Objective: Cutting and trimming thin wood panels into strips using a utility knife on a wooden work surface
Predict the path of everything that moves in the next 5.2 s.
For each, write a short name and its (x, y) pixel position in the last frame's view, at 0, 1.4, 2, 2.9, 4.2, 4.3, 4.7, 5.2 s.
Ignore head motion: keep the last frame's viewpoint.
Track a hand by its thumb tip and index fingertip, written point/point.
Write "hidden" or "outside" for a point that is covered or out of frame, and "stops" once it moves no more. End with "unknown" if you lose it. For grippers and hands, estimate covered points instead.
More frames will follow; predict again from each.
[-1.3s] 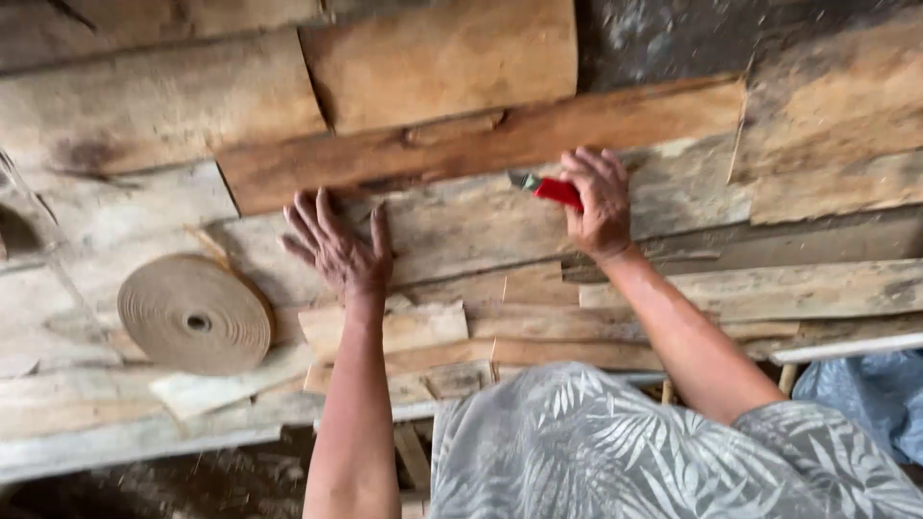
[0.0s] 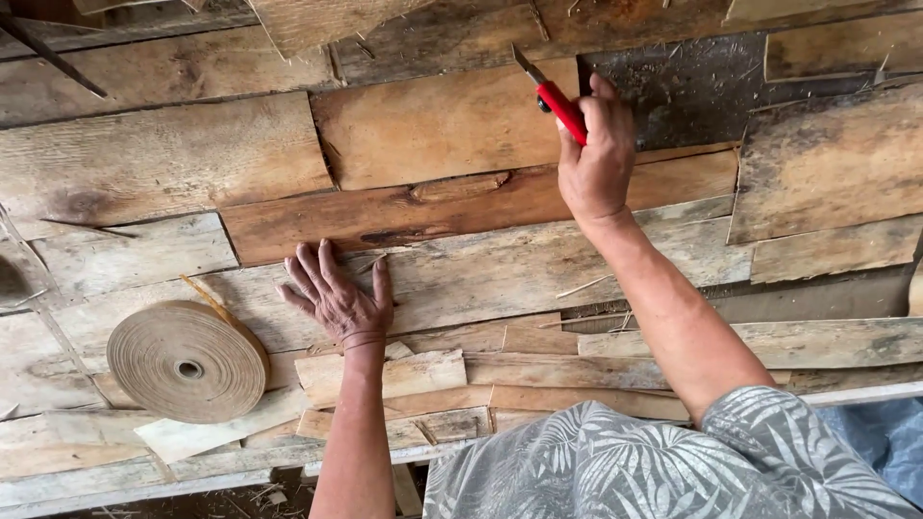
red utility knife: (557, 104) (583, 42) (586, 40) (580, 46) (620, 87) (620, 97) (564, 208) (568, 204)
left hand: (380, 260)/(322, 244) (381, 260)/(324, 243) (382, 261)/(325, 243) (379, 261)/(324, 244) (351, 267)/(327, 244) (351, 267)/(326, 246) (396, 265)/(319, 238) (371, 264)/(315, 246)
right hand: (560, 112)/(576, 109) (578, 47)/(598, 47) (577, 46)/(600, 47) (582, 52)/(598, 49) (604, 72)/(611, 58) (612, 100)/(616, 75) (582, 204)/(579, 199) (586, 196)/(584, 196)

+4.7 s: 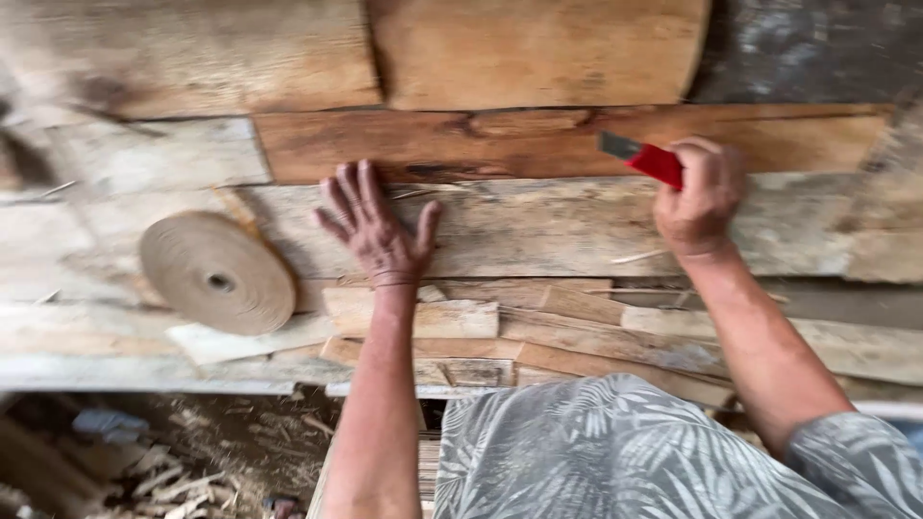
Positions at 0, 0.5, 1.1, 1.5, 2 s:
red utility knife: (650, 161) (654, 156) (653, 149) (648, 137) (656, 145)
left hand: (441, 203)/(361, 162) (414, 198)/(356, 171) (394, 202)/(340, 173) (390, 199)/(336, 171) (325, 217)/(266, 202)
right hand: (675, 159)/(671, 152) (679, 149)/(676, 148) (682, 146)/(677, 142) (677, 141)/(677, 128) (675, 164)/(671, 133)

